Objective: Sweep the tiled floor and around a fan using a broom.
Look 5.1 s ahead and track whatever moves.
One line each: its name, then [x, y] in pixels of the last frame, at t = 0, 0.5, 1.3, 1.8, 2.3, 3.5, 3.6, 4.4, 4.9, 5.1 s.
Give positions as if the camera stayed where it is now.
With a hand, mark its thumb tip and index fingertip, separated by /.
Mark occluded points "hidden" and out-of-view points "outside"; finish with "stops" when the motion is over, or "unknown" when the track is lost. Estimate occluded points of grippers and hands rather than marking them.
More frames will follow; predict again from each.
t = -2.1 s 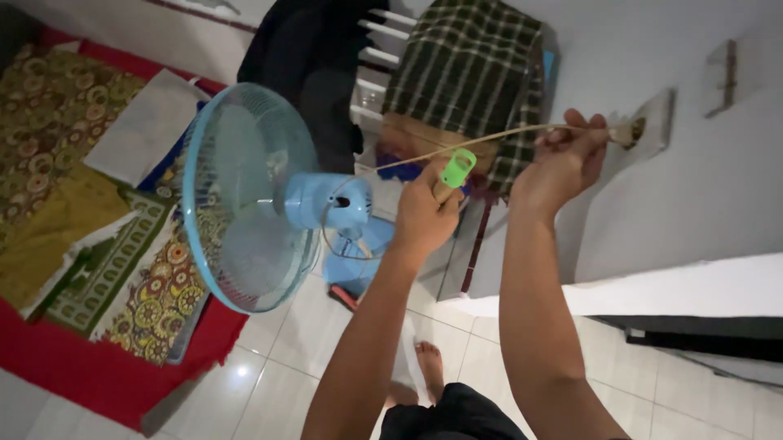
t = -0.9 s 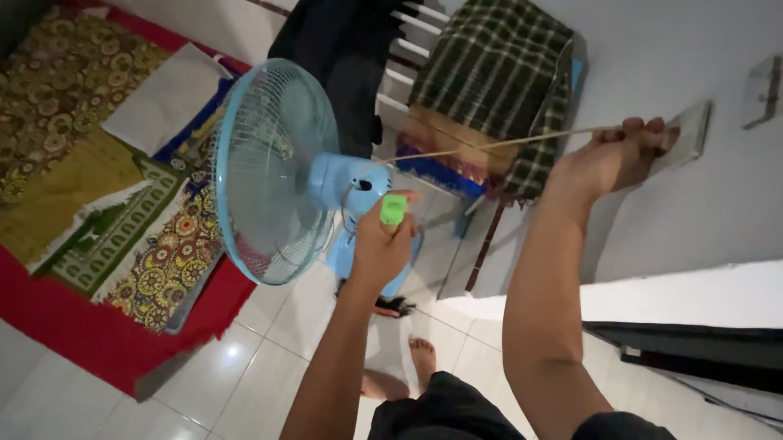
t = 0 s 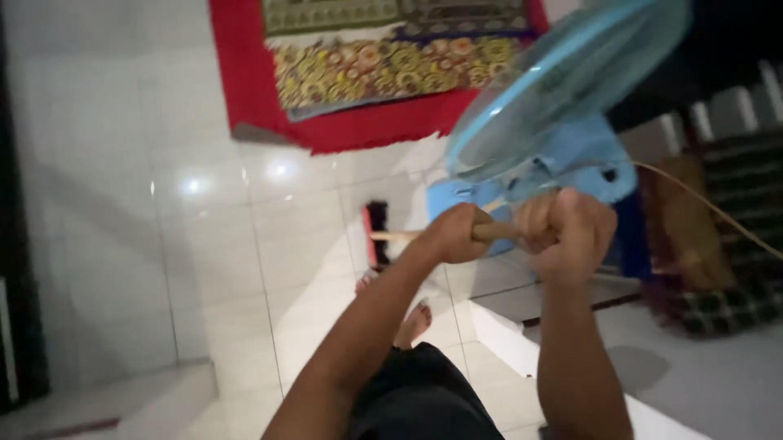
wooden-handled broom with red head and green cap: [422, 235] [368, 201] [287, 185] [403, 265] [338, 314] [264, 173] [233, 157] [201, 264] [147, 138] [138, 120]
left hand: [487, 241]/[490, 237] [460, 207]/[447, 208] [331, 202]/[330, 196] [493, 274]/[501, 257] [381, 289]/[370, 303] [322, 188]/[318, 192] [294, 165]/[288, 172] [239, 228]/[242, 240] [192, 111]/[201, 111] [176, 89]/[188, 98]
right hand: [570, 198]/[557, 239] [516, 216]/[537, 213] [367, 187]/[354, 209] [592, 327]/[588, 322] [383, 343]/[407, 348] [336, 193]/[336, 210] [296, 169]/[304, 187] [138, 171]/[156, 177] [49, 53]/[76, 56] [74, 72]/[116, 70]

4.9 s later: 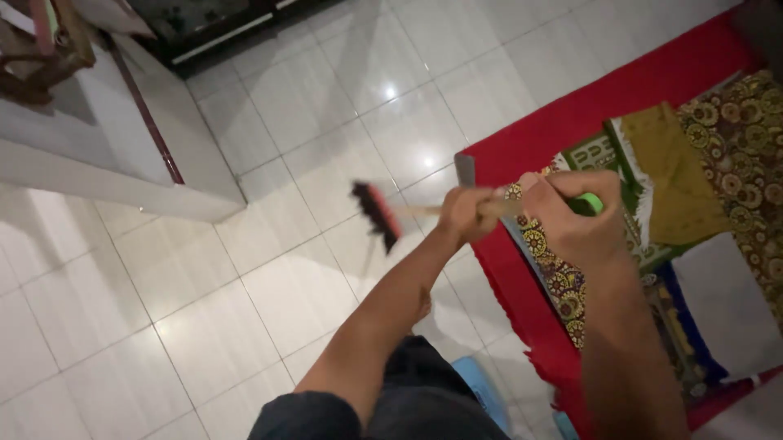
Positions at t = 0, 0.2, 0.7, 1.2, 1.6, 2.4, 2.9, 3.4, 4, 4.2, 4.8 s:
wooden-handled broom with red head and green cap: [459, 210] [471, 189] [409, 230] [365, 184] [339, 115] [280, 104] outside [286, 37] outside outside outside
left hand: [490, 207]/[492, 213] [505, 182]/[499, 191] [455, 229]/[447, 230] [413, 189]/[419, 184] [388, 120]/[385, 133] [347, 101]/[348, 115] [401, 28]/[396, 37] [333, 61]/[322, 73] outside outside outside
right hand: [526, 185]/[530, 200] [510, 188]/[525, 221] [558, 185]/[564, 212] [431, 158]/[438, 174] [303, 135]/[318, 146] [302, 36]/[325, 66] outside outside outside outside outside

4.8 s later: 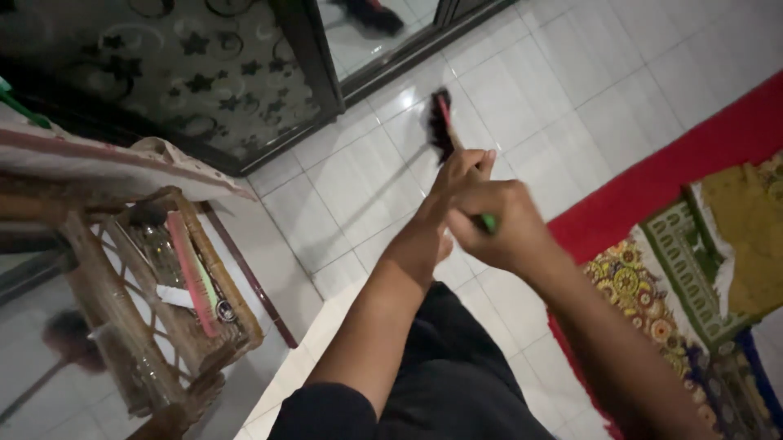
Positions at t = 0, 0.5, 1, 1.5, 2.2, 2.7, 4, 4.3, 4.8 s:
wooden-handled broom with red head and green cap: [459, 153] [365, 151] [440, 76] outside outside outside [554, 87] [574, 42] [605, 23]
left hand: [495, 160]/[481, 170] [405, 153]/[399, 163] [482, 80]/[473, 100] outside/[535, 27] outside [513, 19]/outside [513, 141]/[508, 136] [531, 97]/[524, 93] [568, 98]/[554, 89]
right hand: [459, 212]/[472, 223] [468, 127]/[462, 137] [557, 23]/[552, 43] outside outside outside [609, 30]/[589, 70] outside/[560, 27] [568, 83]/[540, 94]

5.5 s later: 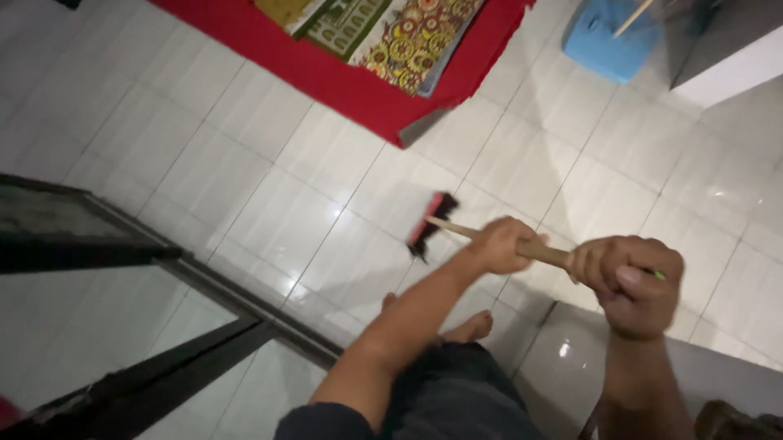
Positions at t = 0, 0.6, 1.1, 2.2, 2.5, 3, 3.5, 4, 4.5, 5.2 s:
wooden-handled broom with red head and green cap: [489, 238] [336, 228] [553, 205] [519, 122] [488, 105] [279, 73] [350, 47] [268, 69] [358, 6] outside
left hand: [533, 253]/[538, 252] [389, 236]/[379, 244] [617, 214]/[595, 233] [564, 134]/[550, 146] [545, 117]/[520, 139] [339, 102]/[334, 107] [402, 54]/[408, 49] [328, 95]/[330, 89] outside/[412, 24] outside
right hand: [619, 270]/[618, 291] [441, 272]/[430, 277] [736, 223]/[734, 244] [719, 96]/[719, 101] [670, 34]/[646, 80] [342, 61]/[343, 90] outside [344, 24]/[350, 61] outside outside

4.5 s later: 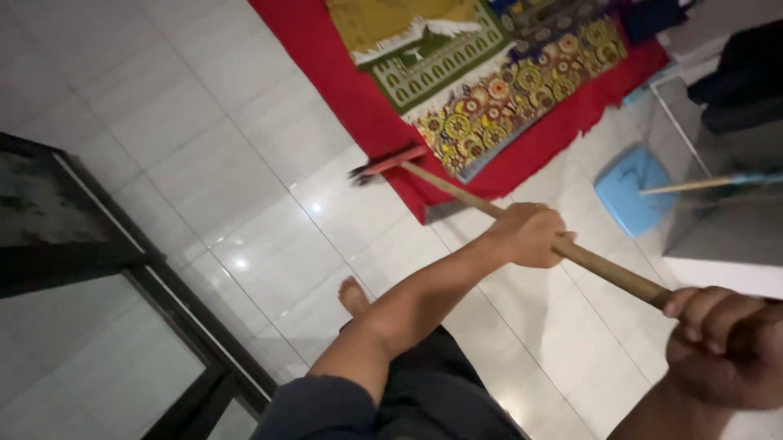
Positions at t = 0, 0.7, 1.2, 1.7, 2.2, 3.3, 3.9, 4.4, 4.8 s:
wooden-handled broom with red head and green cap: [508, 220] [722, 186] [713, 149] outside outside [703, 162] [734, 160] [739, 150] [666, 211]
left hand: [572, 244]/[548, 251] [761, 223]/[733, 218] outside outside outside [782, 177]/[763, 201] outside/[780, 172] outside outside/[781, 223]
right hand: [729, 346]/[721, 356] outside [654, 174]/[657, 159] outside [761, 54]/[764, 46] [633, 187]/[626, 187] [678, 171]/[658, 170] [671, 160]/[648, 164] [587, 225]/[582, 222]

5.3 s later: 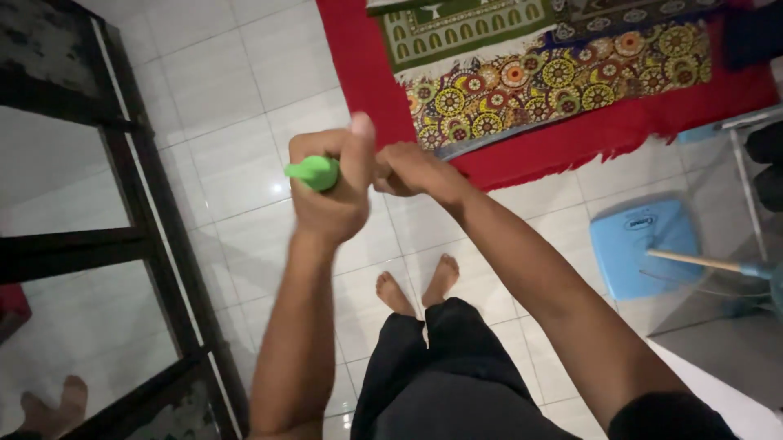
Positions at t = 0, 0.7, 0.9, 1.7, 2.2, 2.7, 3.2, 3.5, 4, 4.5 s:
wooden-handled broom with red head and green cap: [377, 169] [328, 175] [422, 164] [291, 138] [126, 58] outside outside outside outside outside
left hand: [366, 135]/[369, 183] [261, 176]/[262, 227] [369, 148]/[377, 194] [52, 119]/[130, 176] [77, 42]/[89, 81] outside outside outside outside outside
right hand: [379, 186]/[382, 188] [355, 178]/[339, 165] [432, 168]/[422, 167] [315, 162]/[300, 144] [157, 87]/[183, 89] [238, 39]/[245, 37] outside/[270, 9] outside outside outside

